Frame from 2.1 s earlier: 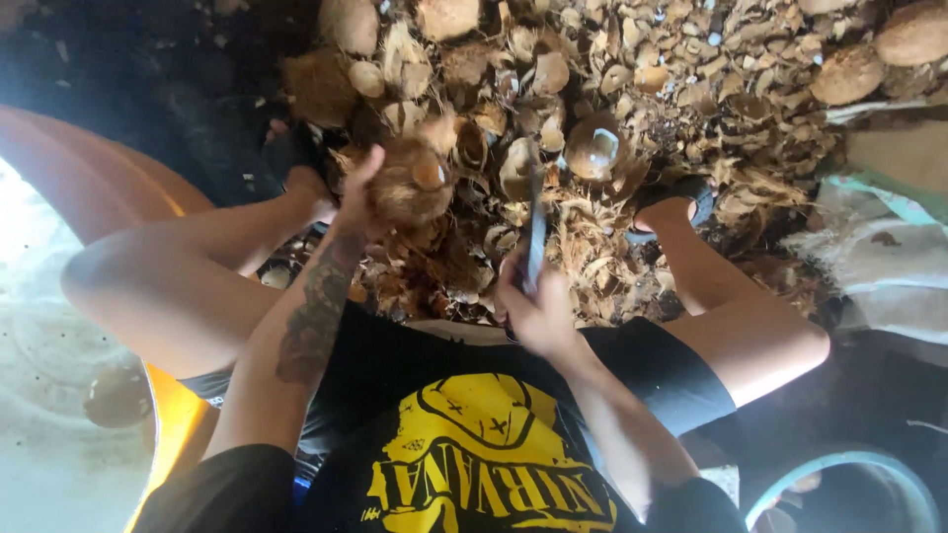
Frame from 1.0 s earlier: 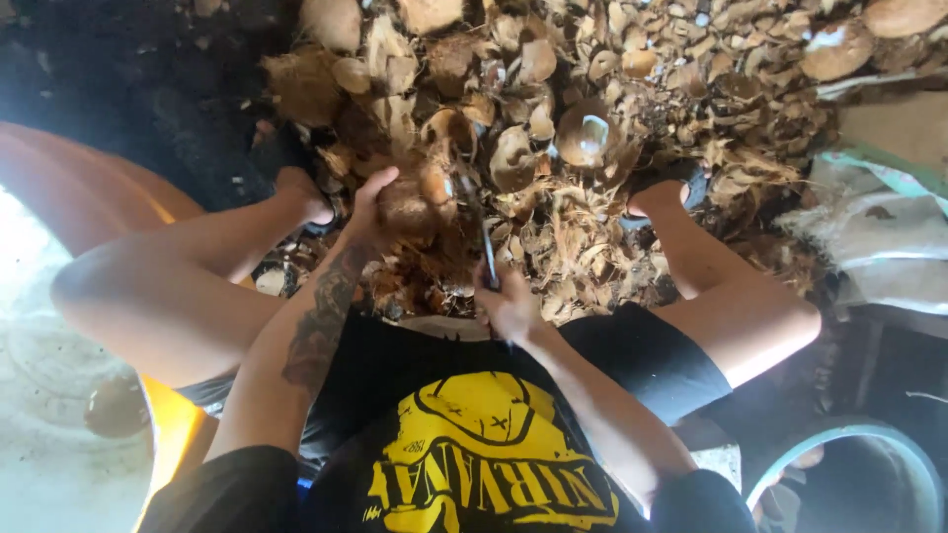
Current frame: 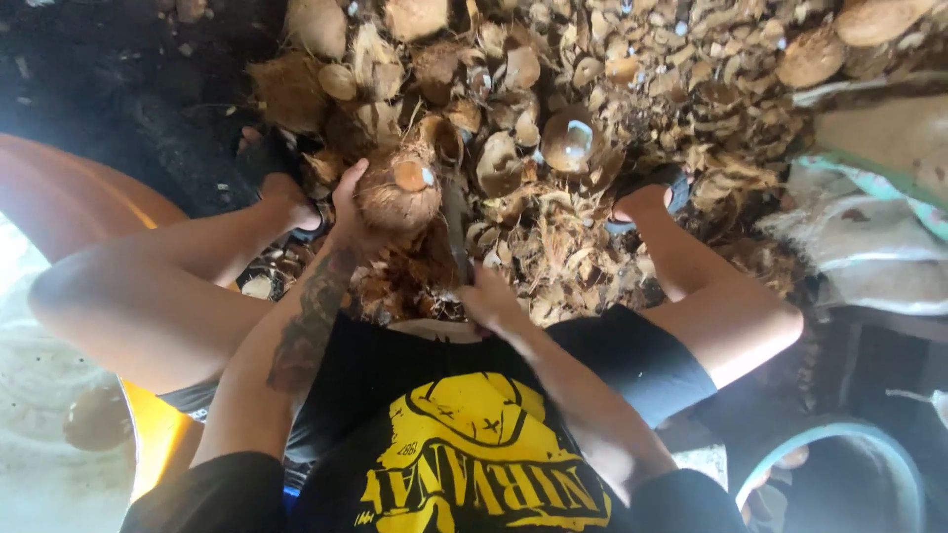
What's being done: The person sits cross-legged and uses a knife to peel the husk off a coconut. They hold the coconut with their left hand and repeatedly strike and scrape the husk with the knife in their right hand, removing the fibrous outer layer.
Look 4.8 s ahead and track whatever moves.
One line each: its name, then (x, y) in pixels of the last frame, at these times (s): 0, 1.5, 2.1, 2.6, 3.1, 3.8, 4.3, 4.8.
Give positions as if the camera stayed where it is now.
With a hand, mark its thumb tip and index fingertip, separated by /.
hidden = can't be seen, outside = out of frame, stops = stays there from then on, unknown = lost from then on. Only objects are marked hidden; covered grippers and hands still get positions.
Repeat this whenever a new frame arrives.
large curved knife: (458, 237) (503, 226) (482, 237) (474, 232) (456, 235) (467, 242) (503, 265) (488, 261)
left hand: (360, 155)/(393, 159) (357, 142)/(400, 137) (381, 151)/(401, 150) (377, 154)/(413, 173) (379, 152)/(397, 172) (353, 151)/(395, 154) (397, 172)/(415, 175) (366, 152)/(407, 159)
right hand: (465, 296)/(461, 289) (490, 272)/(482, 277) (477, 296)/(471, 298) (475, 286)/(467, 287) (460, 284)/(460, 295) (463, 285)/(460, 291) (472, 292)/(474, 289) (466, 335)/(471, 328)

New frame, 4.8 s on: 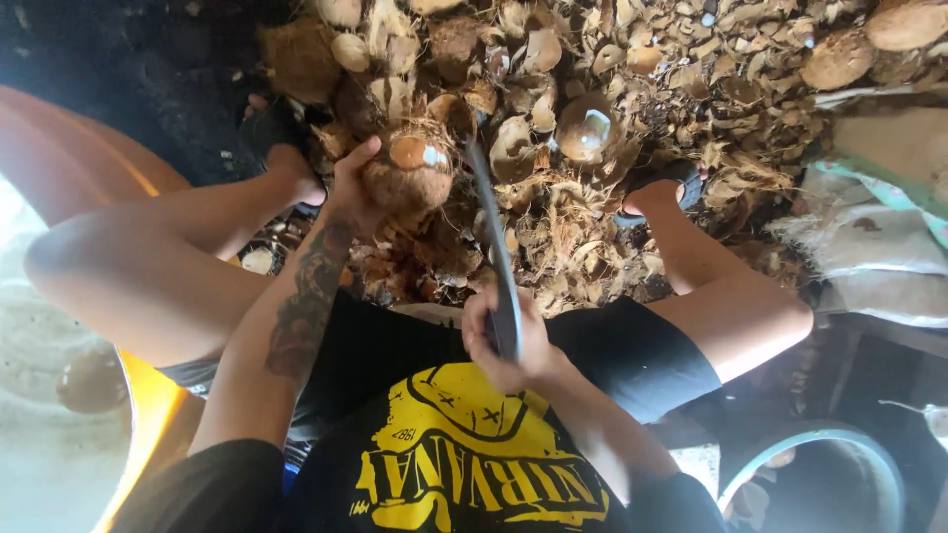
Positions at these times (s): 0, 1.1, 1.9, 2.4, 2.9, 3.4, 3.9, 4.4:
brown coconut with white patches: (407, 175) (410, 180) (407, 182) (413, 171) (396, 168) (405, 175) (399, 166) (389, 165)
large curved knife: (496, 255) (488, 223) (589, 239) (532, 229) (492, 209) (485, 245) (466, 262) (540, 254)
left hand: (375, 135)/(416, 144) (389, 130)/(404, 150) (386, 144)/(407, 151) (392, 143)/(414, 149) (363, 120)/(402, 129) (375, 125)/(405, 136) (373, 131)/(394, 131) (357, 133)/(384, 136)
right hand: (469, 329)/(476, 322) (480, 279)/(472, 280) (473, 277)/(483, 257) (491, 273)/(485, 289) (477, 257)/(471, 263) (476, 266)/(475, 275) (455, 276)/(458, 273) (464, 268)/(464, 261)

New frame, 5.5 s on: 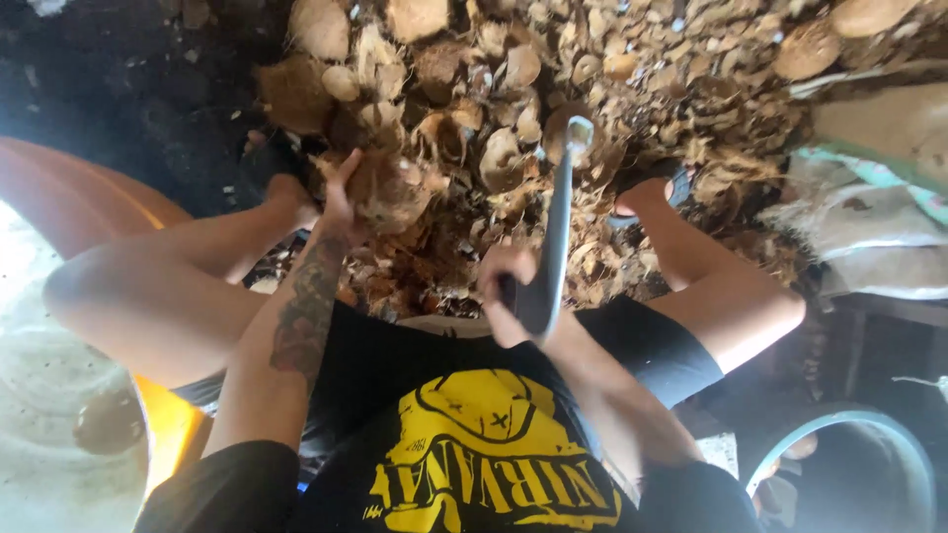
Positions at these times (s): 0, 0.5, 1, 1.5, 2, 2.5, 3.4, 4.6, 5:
large curved knife: (555, 244) (531, 219) (495, 230) (484, 238) (462, 249) (567, 324) (476, 256) (475, 265) (567, 264)
left hand: (355, 151)/(386, 156) (352, 135)/(387, 144) (348, 140)/(378, 142) (353, 148)/(387, 147) (360, 159)/(367, 155) (340, 153)/(375, 160) (381, 159)/(399, 161) (380, 147)/(408, 161) (370, 163)/(387, 170)
right hand: (474, 261)/(463, 261) (486, 274)/(480, 266) (492, 266)/(486, 266) (473, 283)/(471, 292) (475, 291)/(473, 294) (492, 301)/(489, 311) (459, 287)/(460, 290) (465, 290)/(468, 291) (478, 286)/(482, 296)

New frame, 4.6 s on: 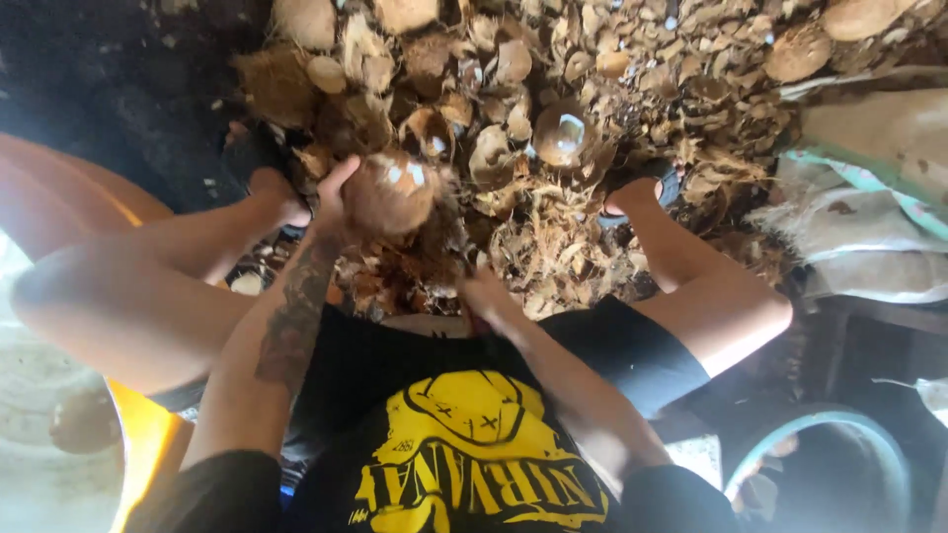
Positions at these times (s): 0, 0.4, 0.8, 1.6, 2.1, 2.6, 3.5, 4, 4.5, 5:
brown coconut with white patches: (390, 194) (379, 202) (384, 189) (388, 180) (392, 173) (387, 182) (388, 189) (386, 174) (391, 187) (377, 183)
large curved knife: (464, 266) (555, 271) (466, 228) (577, 258) (475, 213) (476, 226) (491, 235) (478, 191) (469, 216) (496, 207)
left hand: (367, 147)/(396, 161) (357, 162)/(375, 169) (355, 155)/(381, 148) (375, 160)/(366, 144) (369, 169)/(374, 139) (354, 154)/(370, 140) (351, 147)/(382, 153) (344, 137)/(397, 134) (357, 141)/(400, 148) (335, 138)/(368, 145)
right hand: (453, 292)/(457, 293) (465, 292)/(469, 302) (467, 278)/(460, 286) (454, 285)/(459, 285) (460, 278)/(455, 286) (467, 272)/(464, 271) (465, 283)/(464, 282) (468, 255)/(461, 245) (464, 268)/(462, 263) (466, 271)/(467, 273)

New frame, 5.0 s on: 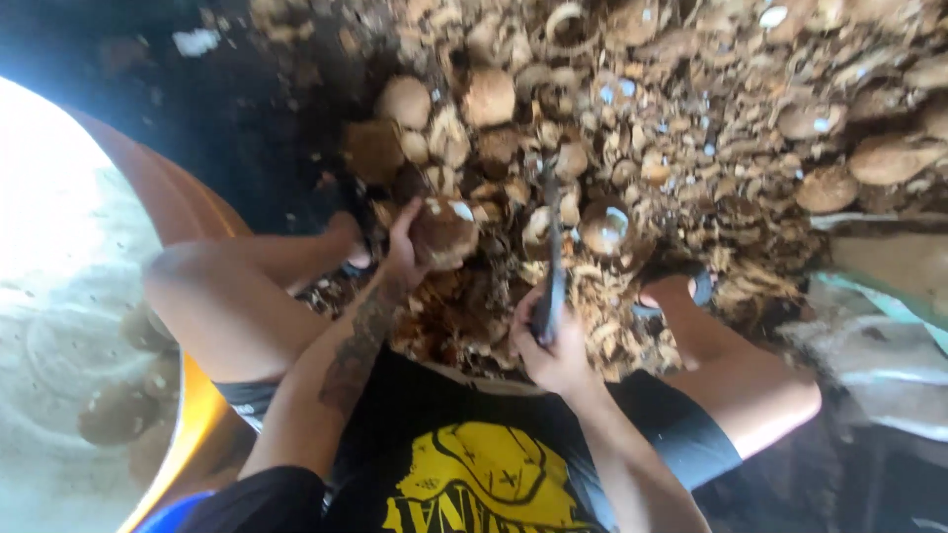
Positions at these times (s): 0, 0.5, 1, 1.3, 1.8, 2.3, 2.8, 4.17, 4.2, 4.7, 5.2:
large curved knife: (554, 266) (525, 283) (502, 298) (593, 381) (570, 290) (478, 290) (560, 244) (506, 285) (516, 275) (497, 292) (502, 321)
left hand: (421, 190)/(440, 202) (428, 202)/(455, 202) (427, 200)/(449, 210) (435, 211)/(447, 226) (415, 194)/(443, 200) (426, 199)/(448, 207) (411, 187)/(442, 196) (425, 201)/(444, 203) (427, 200)/(447, 203) (429, 201)/(450, 210) (418, 196)/(447, 202)
right hand: (517, 319)/(519, 320) (511, 312)/(508, 313) (496, 327)/(494, 340) (499, 325)/(492, 314) (514, 330)/(507, 317) (473, 353)/(470, 345) (492, 344)/(506, 331) (495, 329)/(491, 327) (498, 330)/(494, 329) (492, 340)/(490, 344) (483, 332)/(486, 334)

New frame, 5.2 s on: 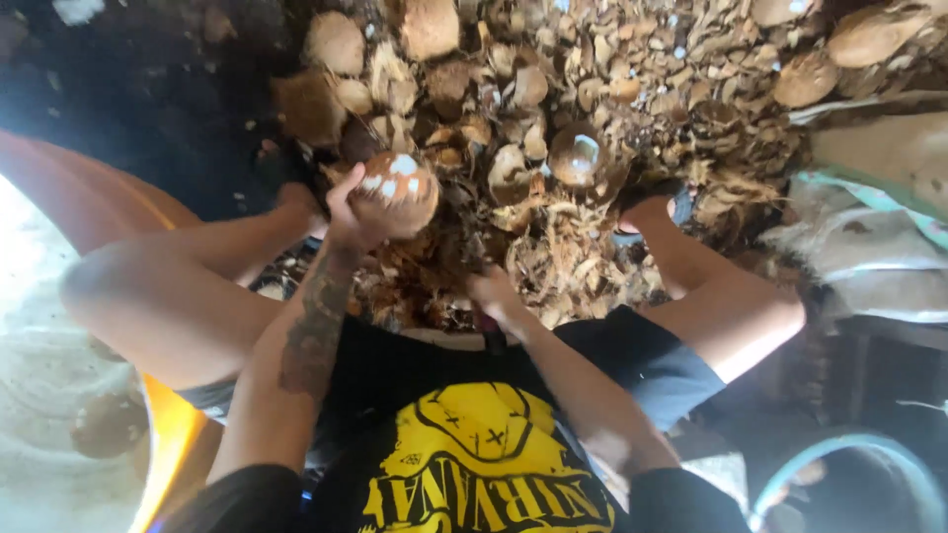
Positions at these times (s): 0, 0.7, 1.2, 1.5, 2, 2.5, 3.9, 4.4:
large curved knife: (478, 274) (480, 250) (478, 278) (526, 225) (469, 210) (450, 231) (488, 250) (476, 264)
left hand: (362, 156)/(397, 156) (376, 152)/(404, 164) (374, 157)/(404, 165) (367, 147)/(385, 162) (353, 140)/(388, 145) (399, 161)/(417, 175) (378, 156)/(399, 159) (361, 158)/(391, 161)
right hand: (461, 289)/(465, 289) (470, 282)/(472, 295) (460, 298)/(458, 296) (491, 274)/(476, 279) (464, 275)/(461, 267) (453, 289)/(451, 292) (480, 290)/(477, 298) (478, 297)/(474, 306)

